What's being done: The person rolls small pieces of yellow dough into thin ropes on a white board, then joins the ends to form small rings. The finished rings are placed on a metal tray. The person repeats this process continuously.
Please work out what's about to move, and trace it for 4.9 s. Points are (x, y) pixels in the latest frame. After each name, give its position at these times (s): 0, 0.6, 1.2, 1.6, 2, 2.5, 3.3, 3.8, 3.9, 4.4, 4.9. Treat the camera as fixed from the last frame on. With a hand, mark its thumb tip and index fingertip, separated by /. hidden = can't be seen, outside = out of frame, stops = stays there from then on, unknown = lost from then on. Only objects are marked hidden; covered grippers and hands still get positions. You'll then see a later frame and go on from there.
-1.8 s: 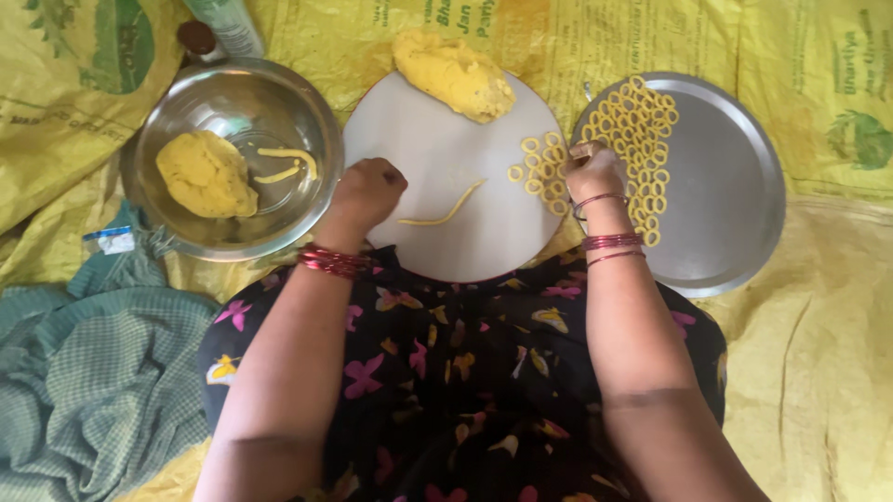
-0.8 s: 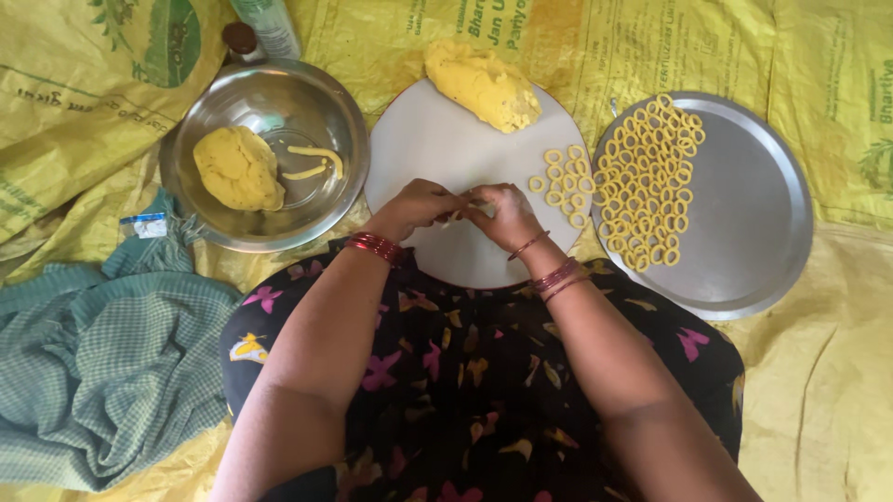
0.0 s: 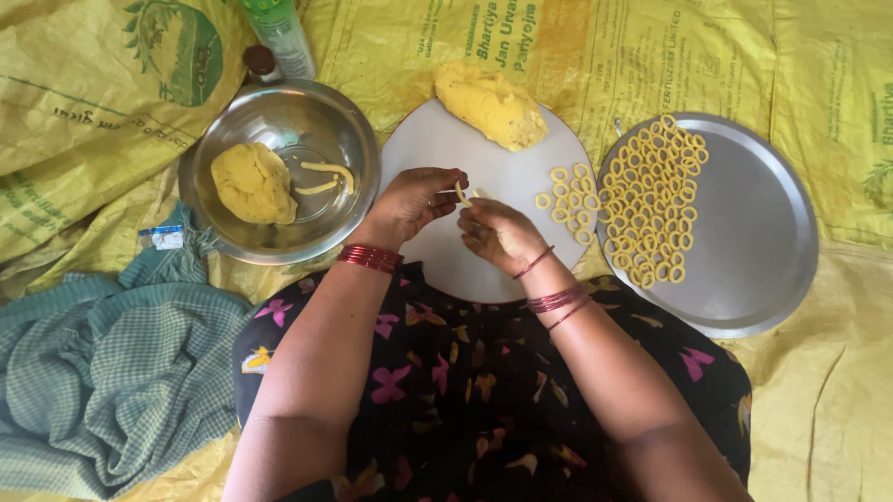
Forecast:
small yellow dough ring: (462, 194) (471, 201) (466, 192) (465, 193) (461, 194) (451, 200) (527, 186) (542, 182) stops
left hand: (455, 173)/(462, 179) (468, 195)/(469, 201) (462, 189)/(463, 192) (461, 188)/(459, 194) (455, 177)/(455, 189) (454, 177)/(452, 191) (449, 174)/(449, 183) (442, 179)/(439, 188) (437, 186)/(428, 188) (439, 193)/(430, 191) (452, 206)/(455, 219)
right hand: (476, 208)/(468, 199) (482, 192)/(477, 164) (485, 203)/(488, 169) (482, 205)/(478, 173) (479, 202)/(468, 188) (464, 210)/(462, 201) (519, 189)/(530, 184) (568, 175)/(568, 173) (542, 188)/(538, 186) (492, 211)/(497, 205) (489, 192)/(480, 187)

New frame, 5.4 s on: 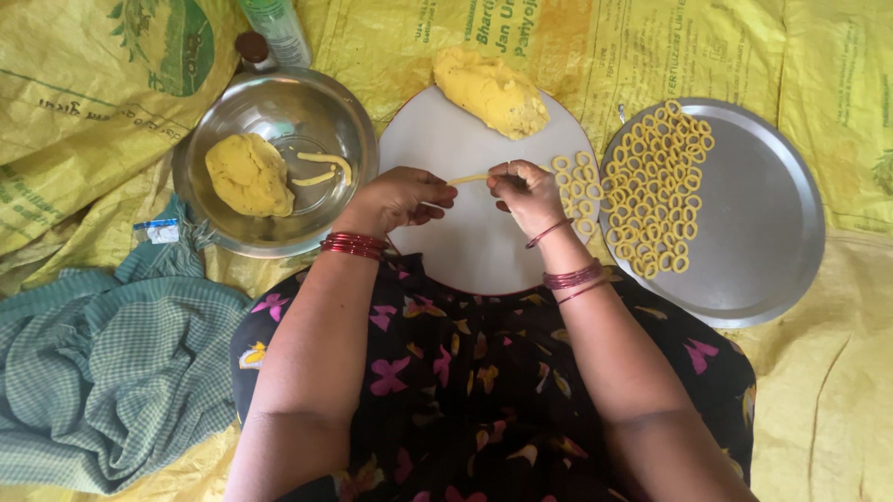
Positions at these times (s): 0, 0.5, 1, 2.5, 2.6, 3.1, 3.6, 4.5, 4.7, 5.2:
thin yellow dough rope: (467, 179) (462, 162) (466, 163) (463, 179) (465, 173) (462, 170) (462, 180) (470, 179) (482, 184) (505, 221)
left hand: (453, 191)/(449, 194) (447, 169)/(453, 167) (458, 175)/(463, 168) (459, 163)/(464, 174) (462, 168)/(465, 172) (453, 156)/(459, 167) (458, 156)/(462, 176) (458, 173)/(459, 177) (454, 180)/(453, 184) (417, 145)/(404, 138)
right hand: (492, 182)/(490, 176) (480, 184)/(479, 175) (470, 187)/(478, 171) (486, 199)/(490, 198) (485, 193)/(485, 192) (483, 190)/(468, 166) (484, 180)/(468, 175) (484, 181)/(477, 172) (496, 187)/(491, 177) (515, 219)/(510, 213)

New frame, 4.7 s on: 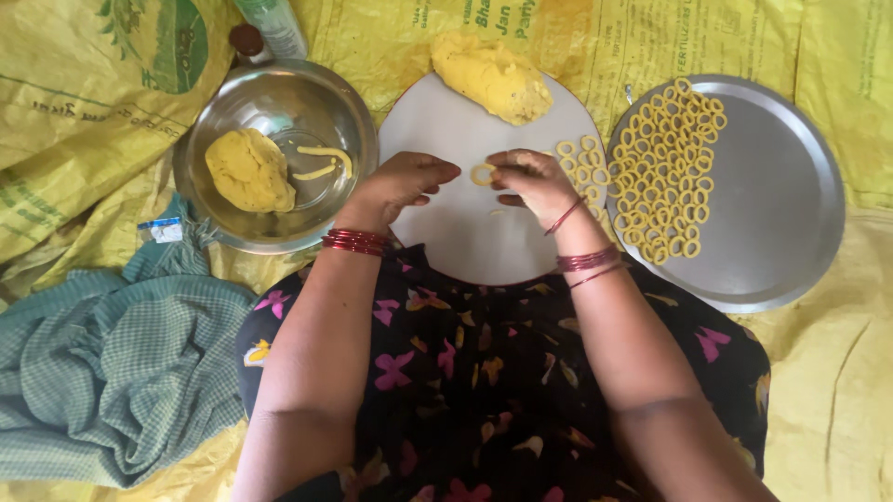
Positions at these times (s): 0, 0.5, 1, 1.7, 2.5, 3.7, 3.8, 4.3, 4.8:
thin yellow dough rope: (483, 174) (508, 211) hidden hidden hidden (494, 224) (505, 225) (506, 218) (507, 211)
left hand: (453, 172)/(454, 176) (413, 138)/(401, 130) (405, 141)/(386, 132) (407, 147)/(389, 137) (411, 143)/(393, 133) (415, 152)/(397, 142) stops
right hand: (497, 177)/(492, 167) (518, 209)/(513, 204) (467, 257)/(494, 218) (482, 190)/(516, 158) (472, 210)/(507, 174) (470, 275)/(491, 228) (465, 279)/(486, 233) (476, 211)/(502, 167) (475, 252)/(499, 209)

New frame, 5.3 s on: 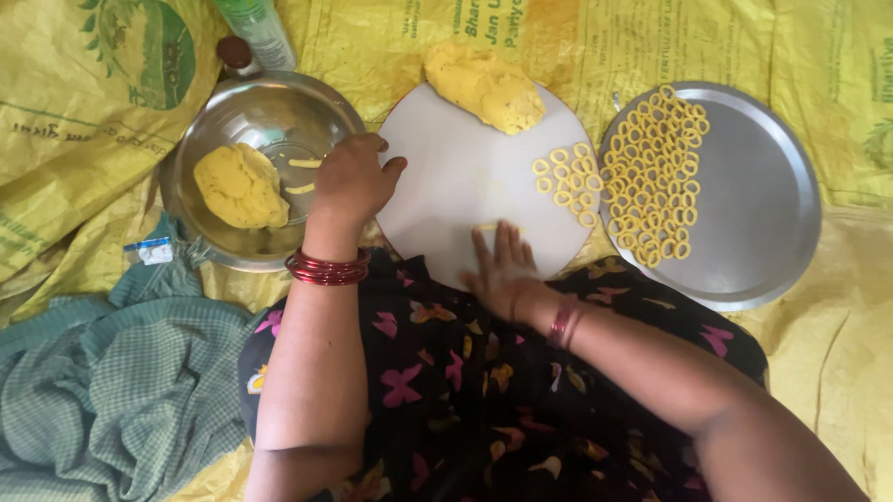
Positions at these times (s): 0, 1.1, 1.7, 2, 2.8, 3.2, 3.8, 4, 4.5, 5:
thin yellow dough rope: (490, 226) (483, 208) (493, 211) (490, 210) (489, 210) (496, 210) (493, 208) (493, 201) (502, 179) (487, 189)
left hand: (402, 163)/(382, 148) (488, 201)/(474, 172) (391, 183)/(373, 181) (406, 491)/(442, 470) outside (258, 302)/(238, 287) (370, 161)/(369, 157) (371, 149)/(363, 139) (368, 137)/(359, 127) (360, 133)/(345, 117)
right hand: (462, 273)/(478, 227) (467, 243)/(490, 198) (493, 217)/(516, 171) (499, 215)/(515, 171) (514, 202)/(526, 164) (531, 192)/(541, 158) (451, 262)/(479, 219) (447, 247)/(476, 205) (448, 213)/(474, 169) (432, 212)/(454, 168)

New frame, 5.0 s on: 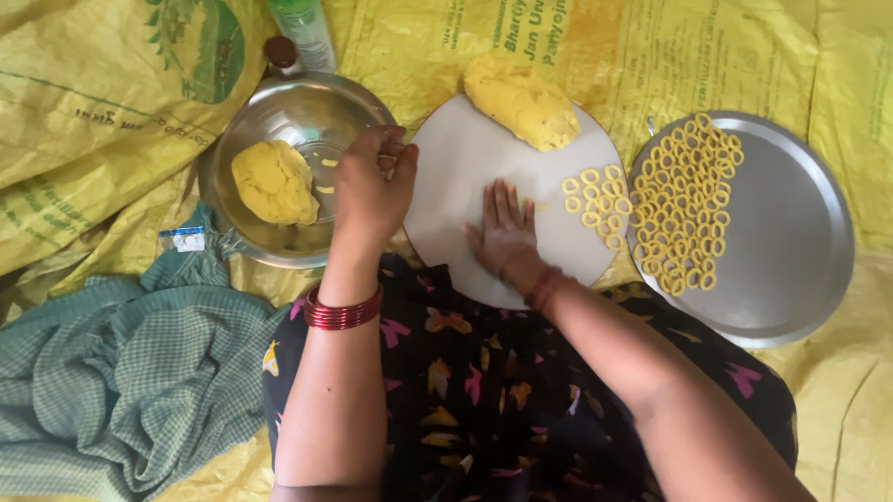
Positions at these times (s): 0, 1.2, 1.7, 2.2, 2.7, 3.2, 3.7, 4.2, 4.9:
thin yellow dough rope: (523, 208) (513, 220) (502, 235) (504, 226) (500, 210) (507, 231) (503, 219) stops
left hand: (412, 149)/(398, 131) (414, 153)/(403, 137) (419, 161)/(408, 147) (419, 166)/(409, 153) (421, 169)/(410, 159) (422, 172)/(411, 159) (421, 175)/(410, 164) (423, 178)/(412, 166) (424, 181)/(413, 169)
right hand: (466, 226)/(492, 184) (445, 252)/(463, 211) (490, 285)/(507, 243) (488, 271)/(508, 228) (487, 241)/(510, 198) (478, 289)/(499, 245) (482, 259)/(506, 217) (484, 250)/(510, 206) (487, 253)/(517, 209)

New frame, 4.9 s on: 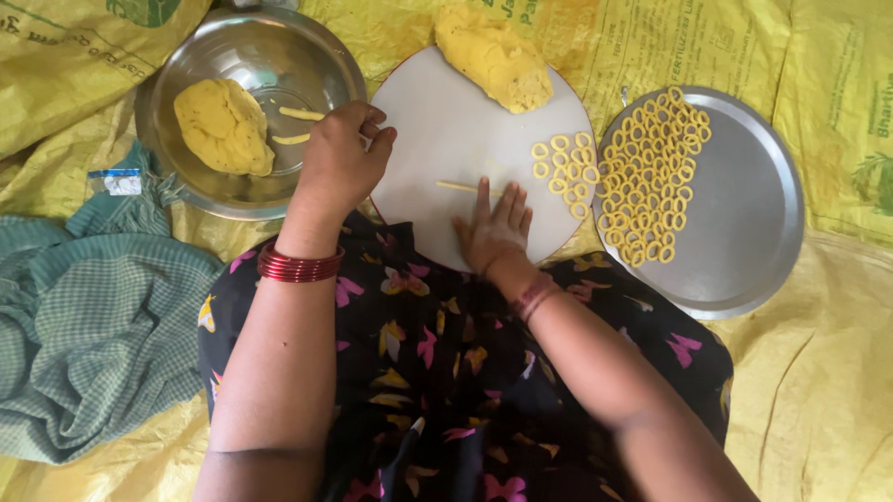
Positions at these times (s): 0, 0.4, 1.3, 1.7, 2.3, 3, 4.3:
thin yellow dough rope: (469, 187) (468, 207) (466, 195) (465, 201) (464, 195) (462, 203) (468, 204)
left hand: (389, 135)/(378, 121) (390, 136)/(380, 123) (399, 143)/(390, 127) (404, 145)/(395, 131) (409, 145)/(399, 130) (411, 141)/(401, 126) (416, 142)/(408, 126)
right hand: (453, 220)/(487, 176) (441, 260)/(467, 214) (436, 238)/(459, 193) (427, 253)/(447, 207) (425, 239)/(445, 193) (409, 252)/(424, 204) (402, 242)/(416, 198)

